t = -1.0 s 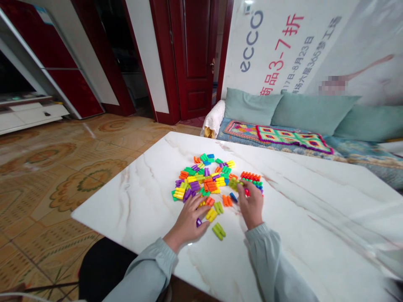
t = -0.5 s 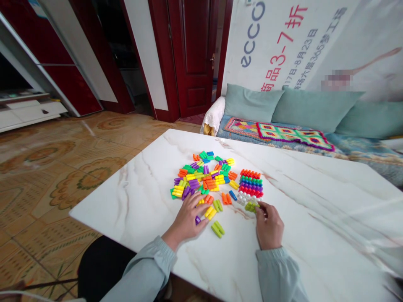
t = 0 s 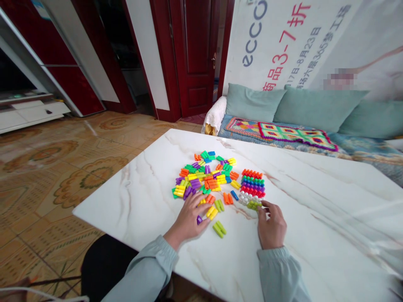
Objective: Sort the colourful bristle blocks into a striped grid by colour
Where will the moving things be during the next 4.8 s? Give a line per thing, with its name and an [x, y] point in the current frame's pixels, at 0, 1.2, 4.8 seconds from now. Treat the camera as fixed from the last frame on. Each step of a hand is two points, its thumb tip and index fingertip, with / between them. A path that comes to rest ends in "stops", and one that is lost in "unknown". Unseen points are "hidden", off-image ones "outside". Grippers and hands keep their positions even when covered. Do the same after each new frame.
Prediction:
left hand: [208, 219]/[213, 206] [196, 175]/[200, 169] unknown
right hand: [261, 205]/[261, 202] [218, 209]/[217, 209] [229, 206]/[224, 203]

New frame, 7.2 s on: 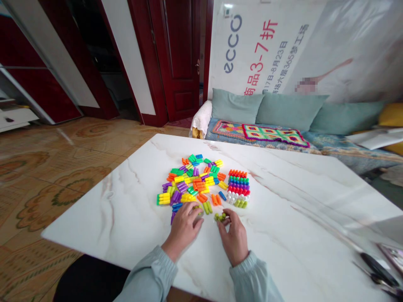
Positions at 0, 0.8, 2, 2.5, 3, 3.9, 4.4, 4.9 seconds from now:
lime green block: [220, 218] [232, 208] stops
left hand: [200, 218]/[204, 213] [200, 218]/[203, 213] [197, 210]/[200, 208] [191, 183]/[197, 178] unknown
right hand: [222, 220]/[223, 213] [233, 211]/[237, 208] [209, 210]/[207, 207] [210, 211]/[208, 210] [210, 210]/[208, 210] [210, 210]/[208, 208] [214, 204]/[213, 199] [203, 209]/[203, 206]

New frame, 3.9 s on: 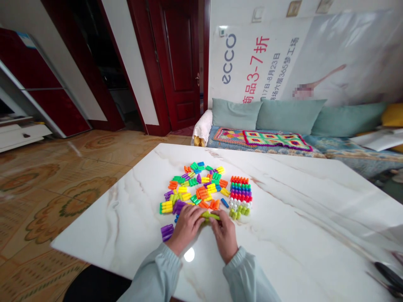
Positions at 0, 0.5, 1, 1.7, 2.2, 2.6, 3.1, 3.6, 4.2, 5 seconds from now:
lime green block: [208, 216] [205, 213] [204, 213] [252, 222] [247, 218] [244, 216] stops
left hand: [202, 216]/[208, 212] [196, 214]/[201, 210] [196, 214]/[201, 210] [202, 216]/[206, 213] [202, 217]/[206, 214] [202, 218]/[207, 213] [202, 218]/[207, 213] [202, 218]/[206, 214] [195, 213]/[201, 207] [206, 223]/[205, 204]
right hand: [212, 218]/[210, 215] [216, 211]/[215, 206] [205, 216]/[205, 213] [256, 224]/[256, 219] [251, 221]/[249, 216] [249, 220]/[249, 215] [249, 221]/[250, 215] [249, 221]/[251, 215] [249, 222]/[252, 214] [229, 226]/[226, 220]

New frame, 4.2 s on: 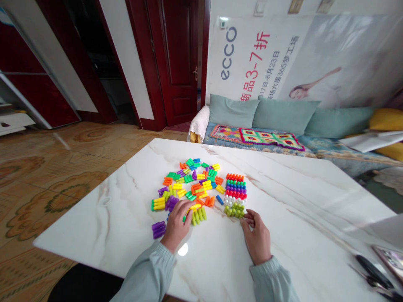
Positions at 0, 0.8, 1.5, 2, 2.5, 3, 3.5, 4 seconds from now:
orange block: [197, 189] [197, 189] [197, 189] [195, 188] [193, 187] [200, 201] [201, 213] [194, 196]
yellow two-peg block: [195, 207] [196, 210] [195, 215] [194, 221] stops
left hand: [190, 210]/[196, 204] [200, 220]/[201, 201] [193, 214]/[204, 208] [198, 197]/[203, 188] [188, 184]/[190, 185] [194, 195]/[196, 194] [196, 213]/[197, 208] [190, 200]/[191, 192]
right hand: [243, 218]/[246, 211] [224, 223]/[220, 217] [208, 221]/[203, 215] [208, 220]/[204, 217] [211, 216]/[206, 217] [209, 214]/[208, 210] [205, 217]/[203, 215] [208, 217]/[206, 214]

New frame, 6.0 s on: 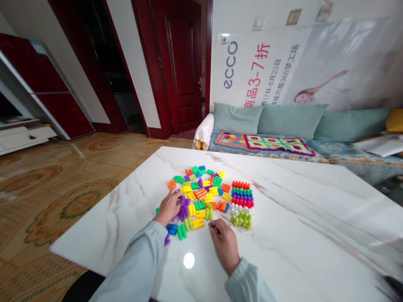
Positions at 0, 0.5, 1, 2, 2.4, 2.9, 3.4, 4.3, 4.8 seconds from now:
lime green block: [178, 199] [188, 201] [207, 206] [213, 217] [213, 217] [214, 226] [215, 224] [213, 222] [215, 199]
yellow three-peg block: hidden hidden [201, 224] [184, 242] stops
left hand: [178, 203]/[185, 197] [180, 202]/[188, 197] [201, 203]/[204, 204] [221, 232]/[224, 220] [220, 231]/[224, 218] [217, 226]/[220, 217] [212, 222]/[218, 218] [207, 218]/[212, 217] [202, 216]/[198, 206]
right hand: [213, 228]/[209, 228] [213, 228]/[208, 228] [211, 230]/[208, 223] [209, 236]/[206, 229] [210, 235]/[207, 221] [212, 231]/[214, 227] [212, 229]/[213, 226] [212, 227]/[213, 220] [212, 228]/[217, 215]

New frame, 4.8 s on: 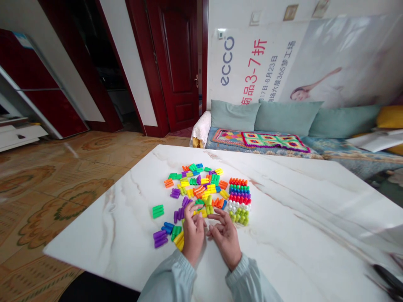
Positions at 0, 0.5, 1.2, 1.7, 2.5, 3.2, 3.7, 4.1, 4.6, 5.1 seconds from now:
yellow three-peg block: [179, 241] [179, 241] [179, 241] [183, 248] [206, 255] [208, 300] [202, 263] [198, 222] [198, 217] [201, 217]
purple block: [160, 239] [160, 239] [160, 239] [160, 239] [160, 239] [160, 239] [160, 239] [176, 213] [178, 209] [178, 209]
blue block: [167, 227] [167, 227] [167, 227] [167, 227] [172, 241] [192, 201] [192, 201] [192, 201] hidden hidden
green block: [176, 232] [176, 232] [176, 232] [176, 232] [179, 234] [201, 205] [201, 205] [201, 205] hidden hidden
left hand: [200, 214]/[195, 203] [201, 215]/[198, 204] [219, 231]/[214, 244] [198, 254]/[198, 247] [177, 235]/[182, 231] outside/[227, 291] [204, 272]/[214, 273] [200, 224]/[205, 216] [201, 214]/[203, 206] [202, 218]/[206, 207]
right hand: [210, 225]/[215, 212] [208, 226]/[212, 214] [213, 221]/[219, 235] [210, 223]/[218, 237] [206, 226]/[214, 239] [210, 221]/[212, 234] stops

